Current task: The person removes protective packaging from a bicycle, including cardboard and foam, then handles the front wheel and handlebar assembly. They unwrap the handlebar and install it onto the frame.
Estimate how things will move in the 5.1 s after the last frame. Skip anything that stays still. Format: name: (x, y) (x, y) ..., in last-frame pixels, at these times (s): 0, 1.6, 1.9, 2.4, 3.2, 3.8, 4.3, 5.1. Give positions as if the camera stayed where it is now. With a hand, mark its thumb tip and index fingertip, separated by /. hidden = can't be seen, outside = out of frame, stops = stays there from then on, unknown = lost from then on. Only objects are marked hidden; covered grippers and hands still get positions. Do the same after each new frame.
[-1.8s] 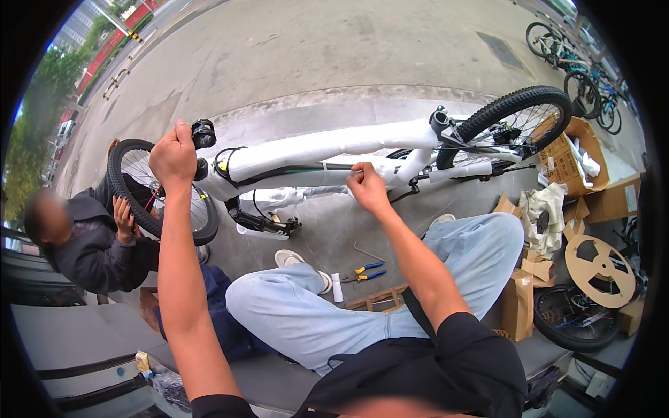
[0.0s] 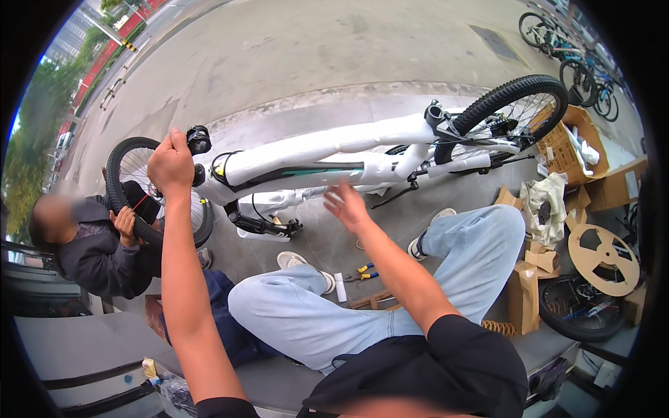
grey and teal bicycle: (350, 148) (362, 153) (362, 151) (359, 151) (338, 150) (355, 150) (368, 150) (368, 151)
long wide white foam wrap: (308, 181) (374, 251) (380, 242) (450, 211) (608, 222) (592, 155) stops
left hand: (176, 127)/(179, 143) (174, 130)/(178, 141) (176, 130)/(180, 142) (180, 128)/(184, 143) (168, 149)/(165, 146) (166, 142)/(170, 161) (178, 135)/(179, 152) (185, 129)/(191, 144)
right hand: (337, 180)/(332, 185) (392, 236)/(402, 227) (401, 227)/(406, 212) (469, 220)/(471, 203) (613, 240)/(625, 251) (542, 168)/(546, 165) (462, 169)/(465, 153) (497, 134)/(480, 127)

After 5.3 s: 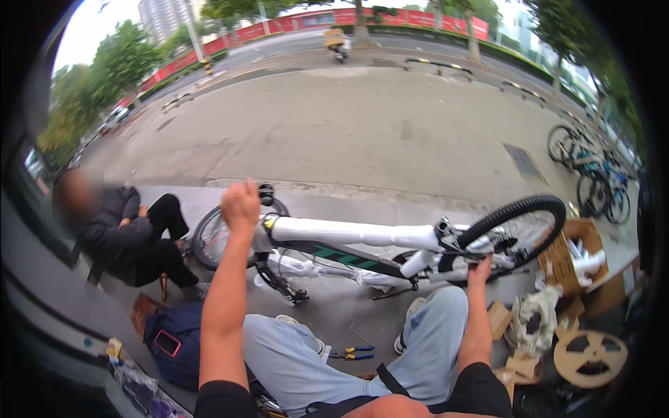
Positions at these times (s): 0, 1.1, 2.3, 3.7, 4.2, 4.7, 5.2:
narrow white foam sleeve: hidden (472, 271) (477, 272) (475, 279) (487, 304) stops
left hand: (249, 180)/(243, 194) (239, 187)/(233, 186) (241, 184)/(234, 190) (227, 190)/(221, 192) (225, 191)/(222, 187) (218, 182)/(214, 185) (218, 182)/(213, 184)
right hand: (492, 251)/(484, 246) (488, 259)/(491, 261) (498, 260)/(506, 263) (490, 279)/(488, 279) (464, 282)/(462, 284) (463, 275)/(464, 273) (462, 272)/(462, 272)

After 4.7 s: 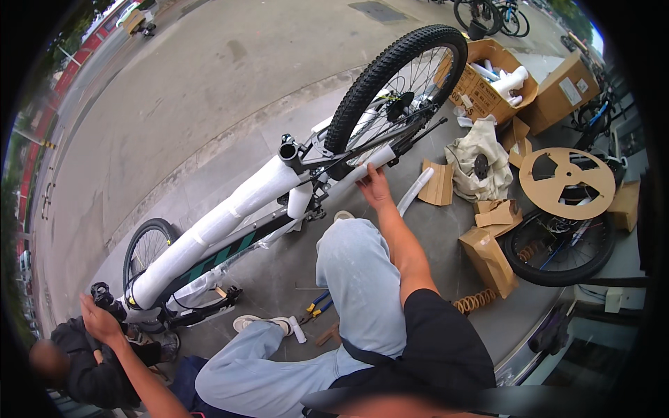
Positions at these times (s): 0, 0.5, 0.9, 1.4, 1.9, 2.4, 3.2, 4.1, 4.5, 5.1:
grey and teal bicycle: (251, 207) (251, 207) (251, 204) (249, 205) (240, 228) (238, 219) (254, 208) (236, 222) stops
narrow white foam sleeve: (362, 170) (361, 171) (360, 174) (412, 215) (402, 208) (410, 204) hidden hidden hidden hidden
left hand: (82, 295)/(86, 294) (82, 296)/(85, 294) (86, 294)/(88, 291) (85, 296)/(86, 294) (77, 316)/(78, 314) (87, 309)/(85, 303) (95, 289)/(93, 288) (88, 279)/(99, 287) stops
right hand: (369, 163)/(369, 158) (366, 160)/(366, 157) (364, 156)/(361, 164) (404, 208)/(414, 210) (405, 202)/(415, 208) (398, 231)/(404, 229) (433, 202)/(438, 199) (304, 179)/(317, 165) (308, 178)/(316, 170) (294, 201)/(297, 193)

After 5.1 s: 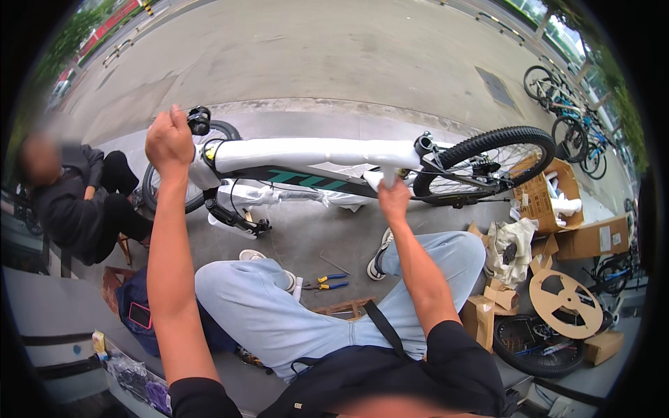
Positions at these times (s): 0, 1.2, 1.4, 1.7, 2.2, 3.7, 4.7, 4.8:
grey and teal bicycle: (350, 162) (340, 163) (342, 163) (343, 162) (344, 163) (403, 174) (425, 166) (433, 168)
short white foam sleeve: (380, 179) (502, 190) (572, 166) (553, 271) stops
left hand: (177, 106)/(175, 124) (170, 123)/(158, 115) (167, 122)/(155, 115) (173, 119)/(166, 116) (165, 146)/(154, 135) (309, 203)/(302, 200) (307, 195)/(295, 183) (267, 161)/(257, 148)
right hand: (379, 183)/(384, 180) (520, 218)/(526, 214) (567, 199)/(576, 198) (521, 213)/(532, 206) (448, 193)/(449, 185) (469, 153)/(454, 155) (332, 205)/(341, 181) (320, 203)/(337, 177)

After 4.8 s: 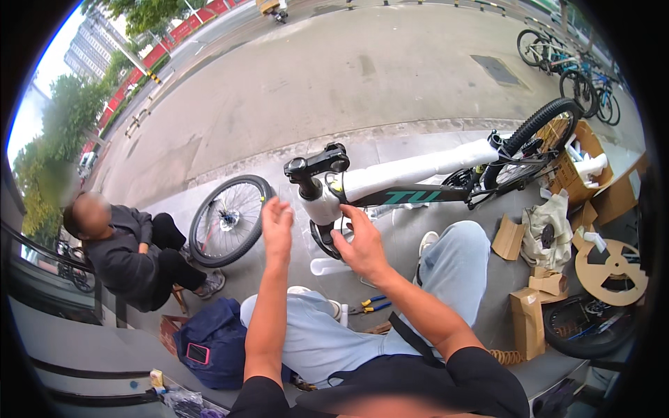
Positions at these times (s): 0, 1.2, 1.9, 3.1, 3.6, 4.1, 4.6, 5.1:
small white foam piece: (322, 207) (317, 204) (299, 260) hidden hidden hidden hidden (376, 143)
curved white foam sheet: hidden hidden hidden (306, 168) (294, 191) (302, 187) (294, 175) (285, 164)
left hand: (286, 205)/(277, 195) (335, 139)/(319, 158) (321, 140)/(319, 144) (318, 180)/(315, 172) (314, 193)/(315, 188) (319, 192)/(311, 185) (332, 186)/(334, 171) (293, 176)/(289, 172)
right hand: (335, 232)/(344, 206) (307, 209)/(316, 202) (294, 263)/(299, 250) (335, 192)/(321, 176) (335, 183)/(328, 174) (345, 168)/(349, 151) (345, 177)/(353, 160) (363, 153)/(368, 148)

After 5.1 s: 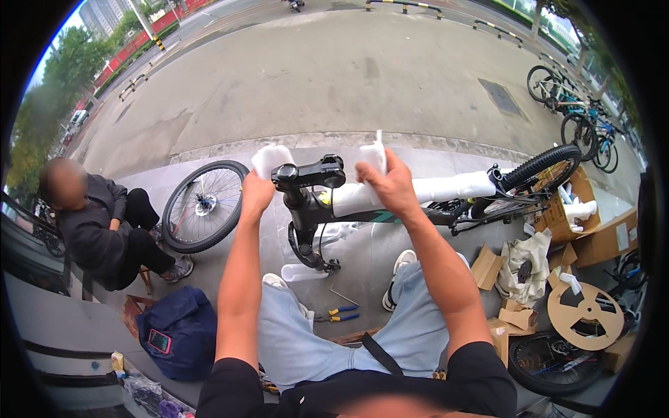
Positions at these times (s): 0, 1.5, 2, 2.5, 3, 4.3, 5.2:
grey and teal bicycle: (434, 196) (421, 207) (421, 207) (421, 207) (421, 207) (421, 207) (422, 199)
small white foam piece: (373, 157) (340, 279) (345, 275) (374, 230) (448, 169) hidden hidden
curved white foam sheet: (272, 160) (320, 263) (323, 265) (356, 210) (433, 163) hidden hidden
left hand: (278, 173)/(274, 168) (324, 270)/(332, 260) (321, 272)/(329, 258) (324, 268)/(328, 264) (340, 276)/(342, 274) (361, 311)/(355, 301) (314, 271)/(305, 270)
right hand: (358, 166)/(364, 161) (333, 267)/(332, 244) (347, 269)/(342, 253) (388, 217)/(387, 205) (451, 189)/(448, 177) (463, 245)/(459, 230) (376, 189)/(379, 177)

